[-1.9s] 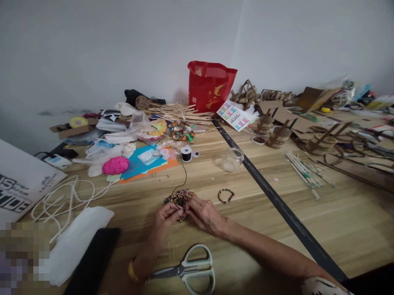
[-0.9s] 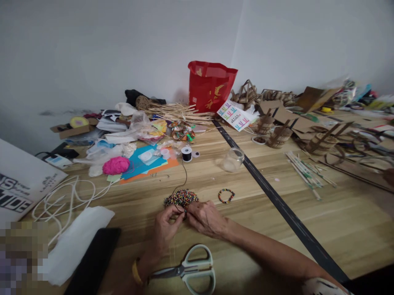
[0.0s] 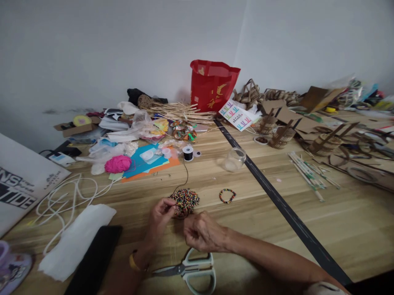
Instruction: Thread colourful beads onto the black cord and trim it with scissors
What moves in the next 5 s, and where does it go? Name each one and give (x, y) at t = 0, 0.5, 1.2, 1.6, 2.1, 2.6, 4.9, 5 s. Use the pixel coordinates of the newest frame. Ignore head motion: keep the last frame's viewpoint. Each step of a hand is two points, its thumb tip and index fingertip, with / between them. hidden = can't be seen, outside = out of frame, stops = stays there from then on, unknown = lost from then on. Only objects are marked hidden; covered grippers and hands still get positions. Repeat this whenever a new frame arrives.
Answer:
colourful bead bracelet: (179, 211) (181, 212) (184, 212) (184, 212) (182, 213) (181, 212) (174, 204) (172, 206)
left hand: (179, 208)/(177, 208) (181, 206)/(177, 207) (187, 214)/(184, 213) (188, 216)/(185, 214) (183, 211)/(182, 208) (183, 207)/(181, 209) (172, 211)/(174, 192) (166, 213)/(173, 197)
right hand: (191, 232)/(192, 236) (189, 212)/(188, 213) (191, 216)/(193, 221) (192, 220)/(195, 225) (189, 214)/(184, 210) (188, 218)/(186, 209) unknown

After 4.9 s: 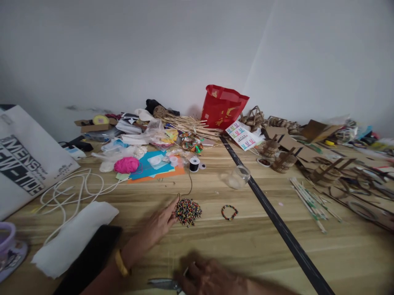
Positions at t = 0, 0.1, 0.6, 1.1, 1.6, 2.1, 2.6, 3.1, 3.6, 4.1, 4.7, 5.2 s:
white-handled scissors: (176, 285) (176, 285) (192, 287) (203, 239) (197, 227) (195, 235) (196, 238) (195, 246) (202, 227) (200, 230) (205, 227) (206, 225)
colourful bead bracelet: (179, 212) (177, 213) (171, 215) (170, 228) (176, 227) (181, 235) (181, 235) (180, 233) (184, 238) (194, 250) (190, 245) (187, 240)
left hand: (176, 219)/(180, 200) (170, 220)/(179, 205) (177, 221)/(182, 214) (183, 219)/(180, 218) (184, 215)/(179, 214) (189, 224)/(186, 222) (188, 224)/(187, 222) (186, 221)/(183, 221) (192, 237)/(190, 235) (201, 256)/(202, 256) (201, 244)/(194, 242) (195, 232)/(190, 233)

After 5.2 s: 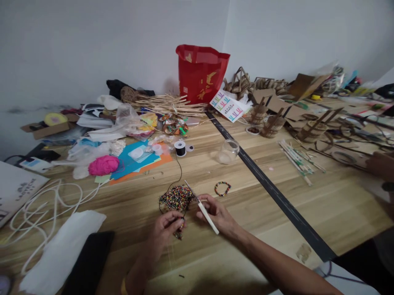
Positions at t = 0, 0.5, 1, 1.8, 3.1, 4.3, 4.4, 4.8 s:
white-handled scissors: (201, 206) (195, 216) (194, 219) (194, 218) (194, 222) (194, 225) stops
colourful bead bracelet: (179, 229) (166, 218) (171, 222) (171, 224) (173, 224) (173, 224) (173, 224) (154, 213)
left hand: (186, 221)/(183, 221) (169, 209)/(167, 207) (177, 218)/(176, 214) (176, 215)/(175, 212) (177, 216)/(176, 216) (176, 215)/(176, 214) (176, 215)/(175, 215) (155, 205)/(154, 202)
right hand: (196, 217)/(197, 203) (195, 232)/(193, 216) (196, 231)/(189, 218) (195, 230)/(188, 217) (194, 237)/(188, 225) (191, 237)/(188, 233) (191, 237)/(187, 231) (198, 239)/(188, 225)

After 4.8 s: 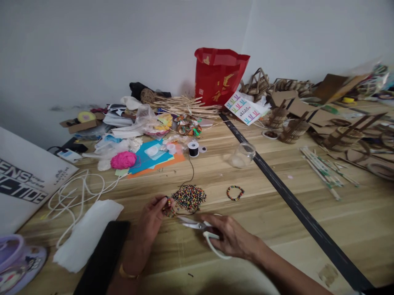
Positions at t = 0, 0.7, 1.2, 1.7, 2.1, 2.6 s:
white-handled scissors: (204, 228) (198, 254) stops
colourful bead bracelet: (169, 208) (187, 213) (205, 220) (230, 195) (230, 189) (227, 190)
left hand: (170, 201)/(168, 198) (185, 207)/(187, 198) (203, 219)/(200, 218) (192, 215)/(192, 216) (189, 212)/(190, 213) (176, 202)/(177, 202)
right hand: (209, 240)/(199, 225) (204, 244)/(196, 222) (213, 213)/(213, 215) (229, 187)/(228, 189) (232, 182)/(230, 182) (204, 249)/(194, 240)

